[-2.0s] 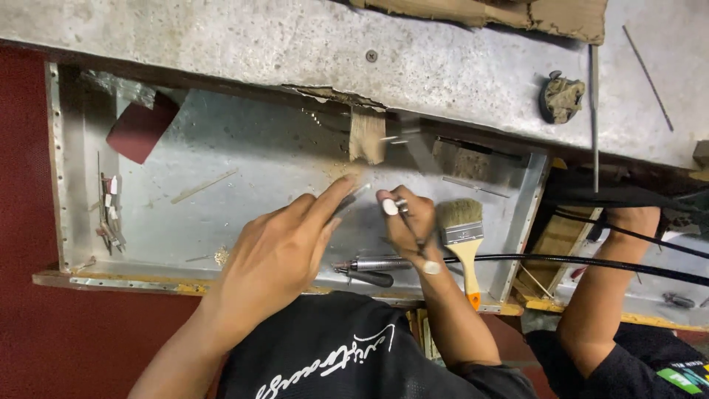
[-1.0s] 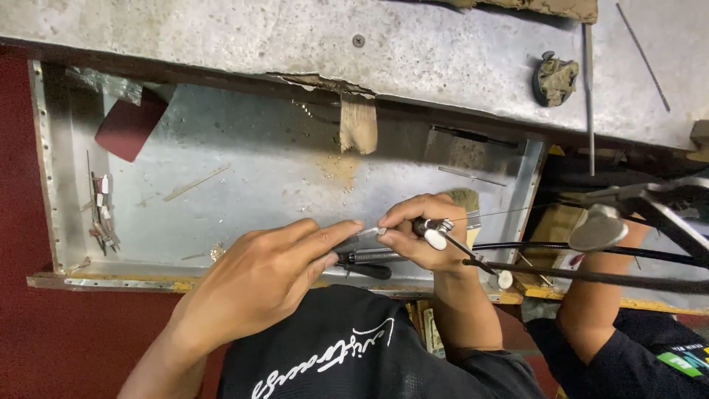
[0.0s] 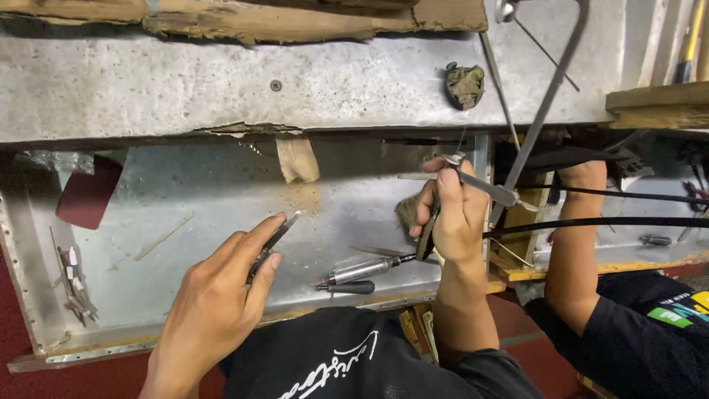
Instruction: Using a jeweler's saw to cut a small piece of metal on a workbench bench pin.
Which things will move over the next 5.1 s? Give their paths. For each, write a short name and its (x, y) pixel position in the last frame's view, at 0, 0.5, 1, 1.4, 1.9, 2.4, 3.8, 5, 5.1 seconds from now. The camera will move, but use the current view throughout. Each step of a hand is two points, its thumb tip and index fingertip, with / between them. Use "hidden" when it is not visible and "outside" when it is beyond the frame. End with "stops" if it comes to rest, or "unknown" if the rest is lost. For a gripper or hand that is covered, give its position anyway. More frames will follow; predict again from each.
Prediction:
jeweler's saw: (526, 144) (516, 142) (371, 189) (323, 187) (312, 203) (318, 203) (305, 182) (321, 184) (323, 188)
dark metal tweezers: (273, 239) (269, 229) (273, 196) hidden hidden hidden hidden hidden hidden
small silver metal piece: (299, 212) (296, 197) (288, 180) (290, 176) (292, 177) (293, 176) hidden (290, 176) (290, 175)
left hand: (276, 261)/(281, 216) (272, 243)/(277, 204) (267, 230)/(273, 181) (270, 231)/(279, 175) (258, 233)/(275, 178) (253, 238)/(281, 179) (263, 234)/(280, 179) (257, 238)/(280, 179) (253, 237)/(278, 180)
right hand: (447, 172)/(426, 171) (443, 170)/(419, 171) (342, 218)/(336, 210) (320, 214)/(318, 210) (333, 213)/(331, 214) (334, 220)/(333, 222) (318, 203)/(309, 201) (320, 194)/(325, 207) (320, 197)/(329, 214)

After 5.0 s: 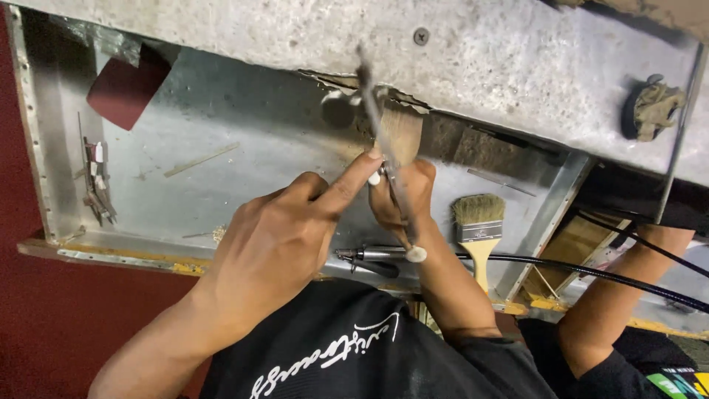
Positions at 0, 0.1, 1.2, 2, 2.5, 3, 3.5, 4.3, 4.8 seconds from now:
jeweler's saw: (388, 157) (389, 163) (377, 167) (386, 182) (387, 184) (363, 169) (373, 176) (320, 206) (328, 211)
left hand: (320, 214)/(372, 158) (318, 213)/(371, 160) (328, 215)/(369, 158) (333, 213)/(372, 158) (339, 211)/(373, 157) (346, 212)/(377, 158) (342, 210)/(376, 156) (330, 224)/(332, 171) (340, 229)/(332, 184)
right hand: (383, 168)/(383, 183) (383, 171)/(386, 193) (383, 178)/(386, 178) (379, 184)/(377, 192) (379, 185)/(385, 204) (382, 169)/(394, 185) (379, 190)/(377, 189) (377, 199)/(381, 203) (392, 216)/(392, 201)

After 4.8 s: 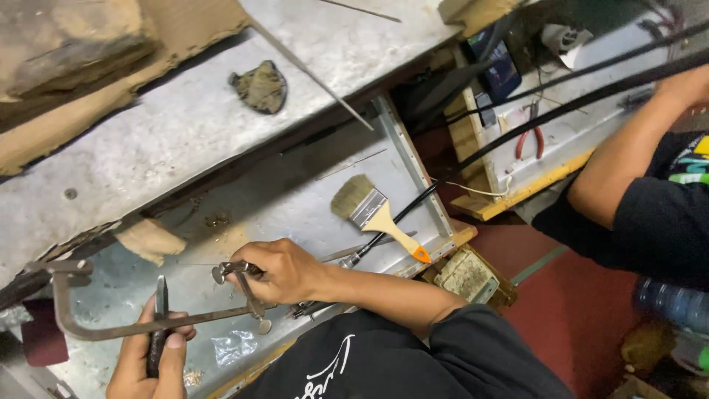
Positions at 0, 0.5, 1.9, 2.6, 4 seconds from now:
jeweler's saw: (166, 321) (169, 343) (189, 336) (225, 257) (229, 249)
dark metal tweezers: (158, 327) (157, 324) (160, 328) (157, 319) (145, 315)
small silver metal piece: hidden (162, 274) hidden hidden (146, 271)
left hand: (177, 328)/(160, 300) (173, 323)/(162, 294) (180, 328)/(188, 320) (164, 332)/(154, 289) (155, 323)/(130, 283)

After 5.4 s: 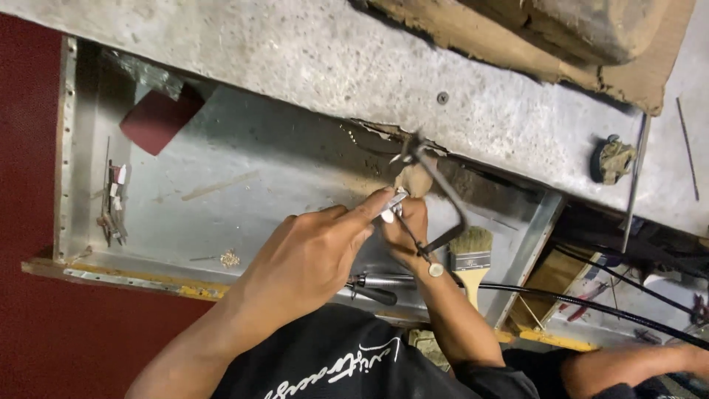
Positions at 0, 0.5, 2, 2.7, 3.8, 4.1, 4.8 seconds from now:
jeweler's saw: (443, 199) (425, 211) (359, 249) (322, 263) (329, 277) (333, 276) (332, 265)
dark metal tweezers: (382, 208) (387, 207) (327, 237) (310, 257) (310, 231) (313, 228) (315, 224)
small silver metal piece: (401, 192) (402, 193) (353, 205) (347, 221) (344, 225) (348, 224) (354, 217)
left hand: (361, 238)/(387, 191) (365, 238)/(392, 188) (343, 250)/(329, 235) (327, 272)/(322, 248) (334, 239)/(320, 239) (333, 235)/(323, 232) (330, 239)/(325, 237)
right hand: (383, 203)/(398, 224) (384, 212)/(374, 217) (393, 244)/(393, 252) (364, 242)/(375, 248) (364, 245)/(374, 247) (365, 245)/(376, 248) (369, 238)/(372, 222)

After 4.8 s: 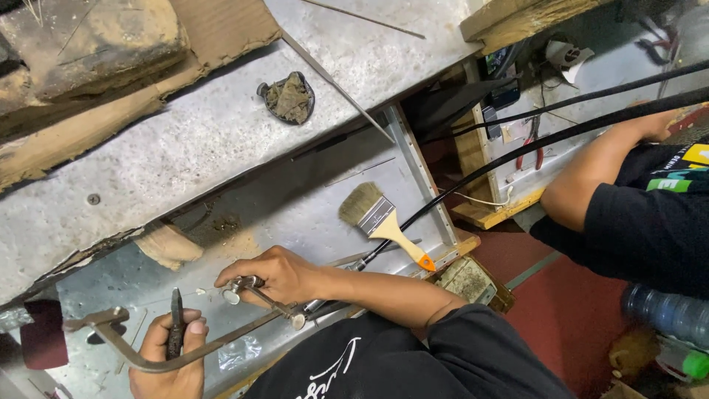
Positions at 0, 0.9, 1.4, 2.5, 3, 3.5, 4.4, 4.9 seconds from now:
jeweler's saw: (211, 344) (212, 348) (213, 350) (215, 357) stops
left hand: (201, 322)/(200, 322) (215, 320)/(203, 328) (204, 318)/(203, 319) (205, 318)/(203, 309) (201, 319)/(201, 307) (200, 319)/(201, 309) (195, 327)/(197, 302) (190, 320)/(194, 302)
right hand: (239, 290)/(220, 282) (238, 299)/(233, 288) (236, 300)/(231, 289) (239, 295)/(249, 290) stops

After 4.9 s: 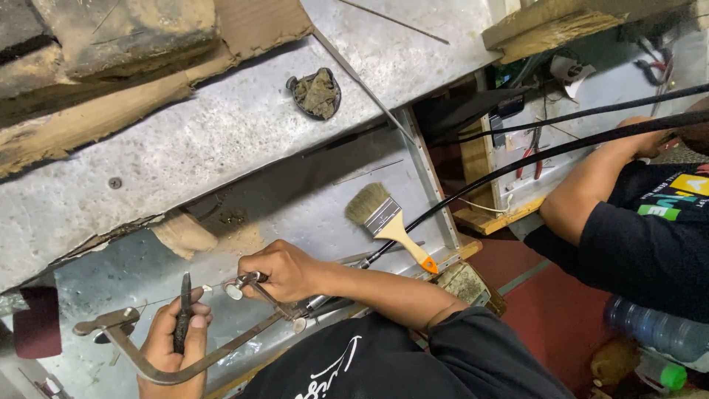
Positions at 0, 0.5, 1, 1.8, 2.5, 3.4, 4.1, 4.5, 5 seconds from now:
jeweler's saw: (218, 351) (221, 344) (225, 330) (222, 330) (221, 331) (241, 250) (251, 244) (271, 232) (287, 217)
dark metal tweezers: (183, 313) (185, 312) (189, 314) (193, 313) (195, 314) (183, 321) (183, 303) (173, 288) (177, 279)
small silver metal piece: (206, 288) (209, 284) (216, 276) (216, 275) (214, 276) (190, 276) (192, 262) (173, 264) (179, 262)
left hand: (196, 311)/(199, 293) (202, 309)/(202, 293) (209, 321)/(214, 316) (206, 322)/(207, 299) (207, 323)/(210, 295) (190, 332)/(188, 287) (186, 317)/(188, 270) (184, 320)/(158, 273) (191, 318)/(159, 270)
right hand: (240, 289)/(255, 284) (242, 285)/(257, 284) (241, 283)/(259, 282) (239, 283)/(260, 281) (239, 285)/(258, 283) (224, 267)/(255, 267) (235, 257)/(262, 259) (247, 254)/(262, 250) (243, 240)/(233, 228)

